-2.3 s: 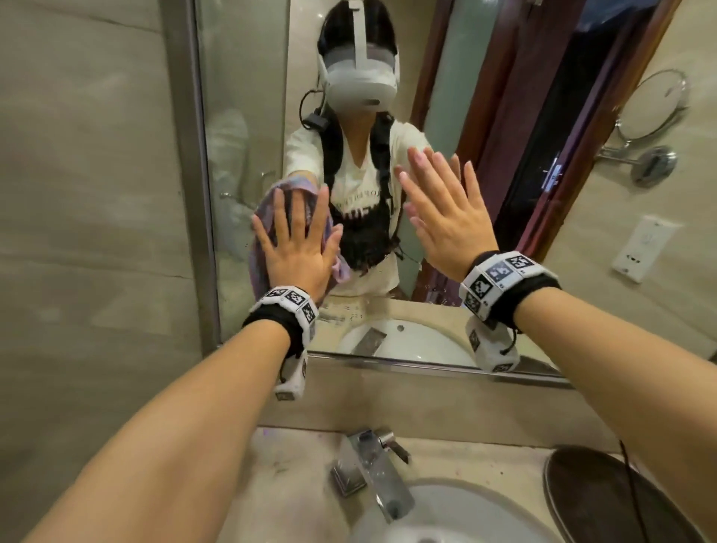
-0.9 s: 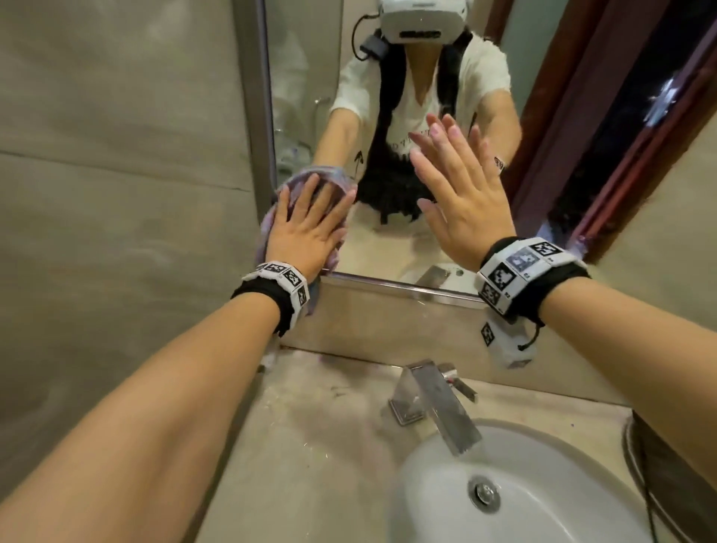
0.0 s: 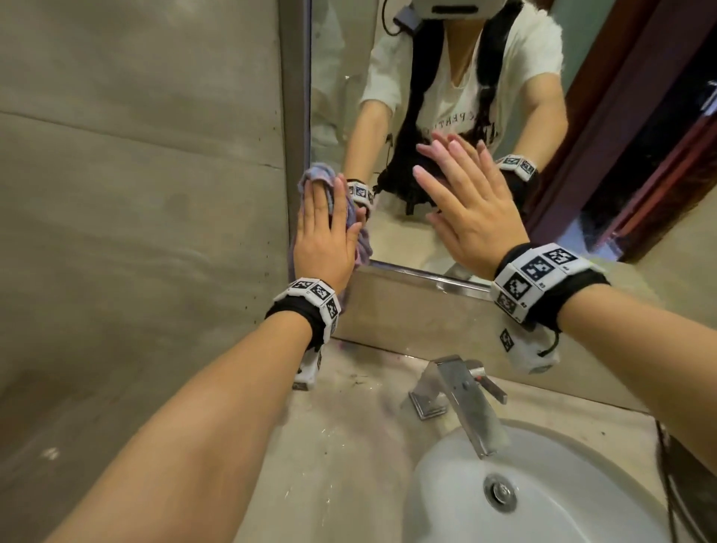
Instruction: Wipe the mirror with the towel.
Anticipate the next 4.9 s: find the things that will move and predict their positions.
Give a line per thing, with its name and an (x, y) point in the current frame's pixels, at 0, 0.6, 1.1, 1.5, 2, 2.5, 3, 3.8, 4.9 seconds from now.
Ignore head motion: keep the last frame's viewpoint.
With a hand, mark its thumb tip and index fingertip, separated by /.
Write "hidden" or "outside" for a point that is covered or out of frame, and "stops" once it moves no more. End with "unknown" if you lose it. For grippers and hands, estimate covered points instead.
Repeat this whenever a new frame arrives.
purple striped towel: (330, 222) (351, 291) (495, 298) (510, 297) (353, 16) (318, 129) (311, 221) (379, 316) outside
left hand: (357, 224)/(333, 186) (382, 281)/(355, 235) (515, 328)/(504, 269) (505, 274)/(498, 208) (342, 46)/outside (330, 137)/(308, 49) (326, 260)/(310, 204) (439, 302)/(408, 261) outside
right hand: (430, 205)/(420, 163) (433, 210)/(423, 164) (538, 245)/(534, 194) (576, 267)/(565, 240) (509, 69)/outside (467, 77)/(467, 26) (435, 187)/(431, 146) (542, 259)/(539, 210) outside

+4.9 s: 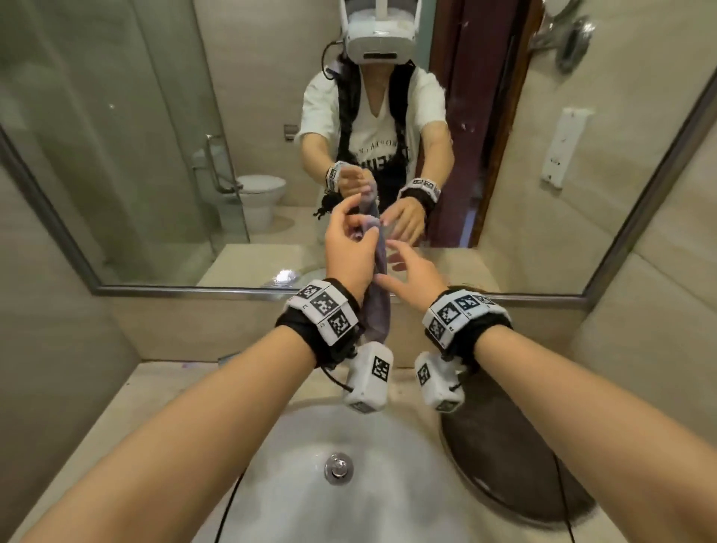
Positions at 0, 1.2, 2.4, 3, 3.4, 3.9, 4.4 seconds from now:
purple striped towel: (376, 274) (219, 205) (245, 237) (236, 235) (284, 267) (420, 203) (475, 181)
left hand: (372, 231)/(364, 200) (206, 184)/(165, 152) (263, 237)/(232, 180) (266, 221)/(209, 191) (283, 235)/(248, 260) (458, 187)/(420, 131) (513, 180)/(511, 104)
right hand: (373, 276)/(384, 245) (236, 194)/(212, 181) (304, 181)/(292, 161) (285, 186)/(269, 168) (380, 212)/(368, 194) (484, 182)/(492, 142) (574, 138)/(593, 90)

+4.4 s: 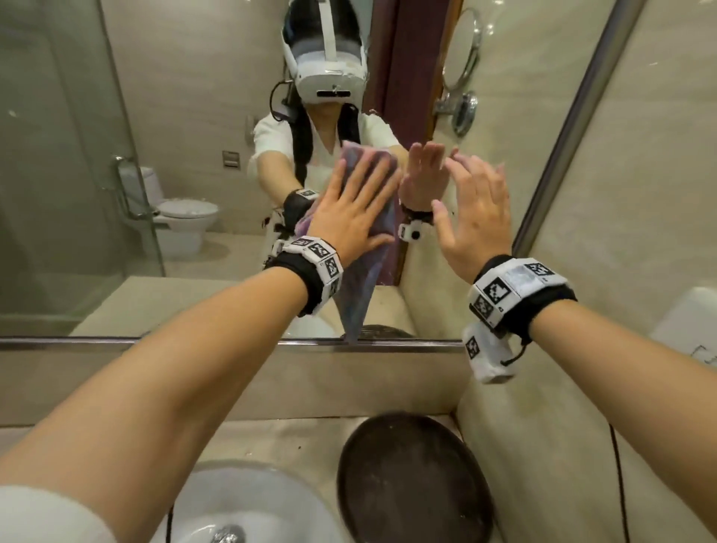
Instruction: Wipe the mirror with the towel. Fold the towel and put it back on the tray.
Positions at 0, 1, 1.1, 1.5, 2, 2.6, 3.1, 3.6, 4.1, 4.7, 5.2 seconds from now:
purple striped towel: (361, 233) (439, 102) (441, 57) outside outside (375, 294) (384, 346) (402, 364) (396, 346) (392, 367) (410, 414)
left hand: (396, 234)/(389, 165) (487, 85)/outside (492, 19)/outside outside (440, 15)/outside (345, 319)/(341, 270) (333, 378)/(338, 340) (335, 363)/(342, 360) (371, 293)/(378, 290) (420, 259)/(428, 258) (348, 300)/(360, 283)
right hand: (437, 202)/(451, 161) (518, 89)/(537, 54) (511, 75)/(532, 40) (469, 13)/outside (486, 52)/outside (433, 328)/(417, 301) (441, 364)/(427, 341) (456, 378)/(449, 379) (440, 353)/(417, 344) (402, 323)/(413, 321) (493, 379)/(491, 384)

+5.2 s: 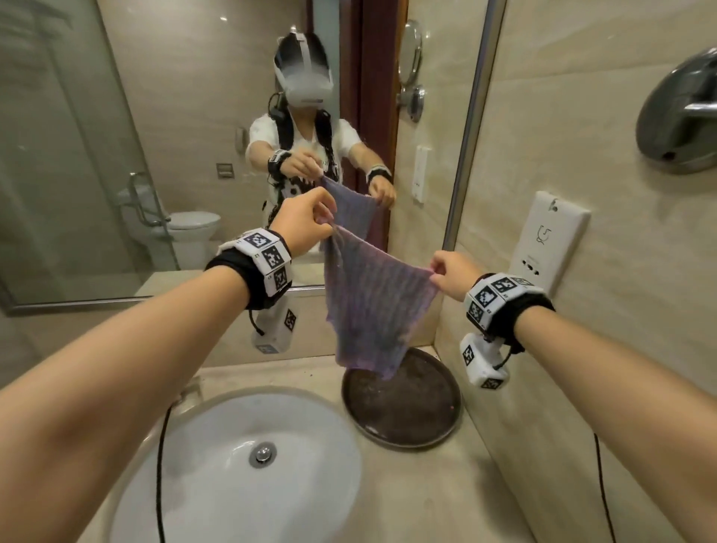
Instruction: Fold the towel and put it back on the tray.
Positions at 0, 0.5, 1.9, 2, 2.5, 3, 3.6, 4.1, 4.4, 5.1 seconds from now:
purple striped towel: (375, 300) (410, 394) (426, 527) (426, 518) (427, 515) (386, 518) (386, 516) (413, 439) (417, 535) (441, 536)
left hand: (326, 226)/(333, 216) (331, 327)/(340, 322) (354, 485)/(355, 483) (357, 470)/(360, 468) (372, 481)/(375, 470) (322, 514)/(319, 509) (326, 501)/(321, 494) (354, 440)/(354, 434) outside/(356, 535) (464, 505)/(467, 479)
right hand: (432, 277)/(429, 279) (494, 347)/(488, 348) (511, 518)/(505, 519) (503, 501)/(498, 502) (485, 491)/(478, 485) (436, 472)/(428, 475) (438, 470)/(436, 475) (499, 437)/(482, 433) outside outside

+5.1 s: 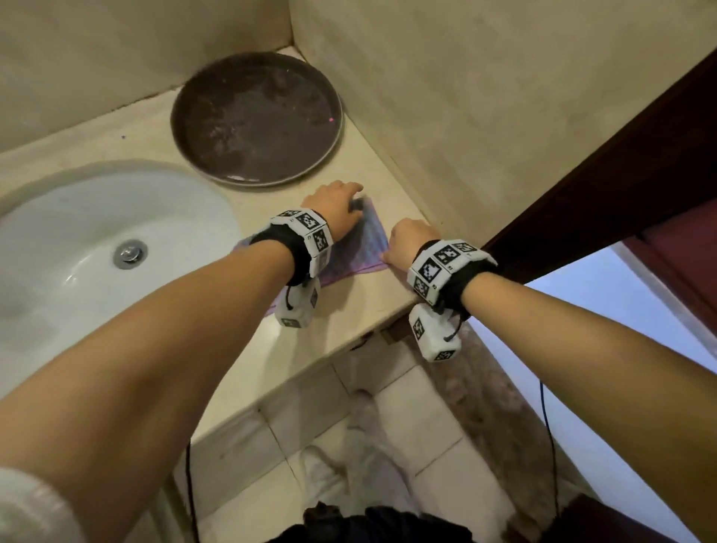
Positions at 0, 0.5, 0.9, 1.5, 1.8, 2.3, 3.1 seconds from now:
purple striped towel: (339, 249) (301, 258) (263, 266) (275, 270) (247, 230) (209, 154) (242, 54)
left hand: (357, 214)/(358, 189) (295, 211)/(307, 210) (199, 258)/(231, 252) (233, 246)/(232, 250) (194, 211)/(201, 217) (112, 96)/(127, 105) (204, 74)/(204, 63)
right hand: (382, 255)/(396, 254) (342, 272)/(352, 266) (247, 284)/(267, 290) (285, 222)/(290, 223) (277, 196)/(282, 191) (260, 90)/(246, 93) (282, 51)/(272, 49)

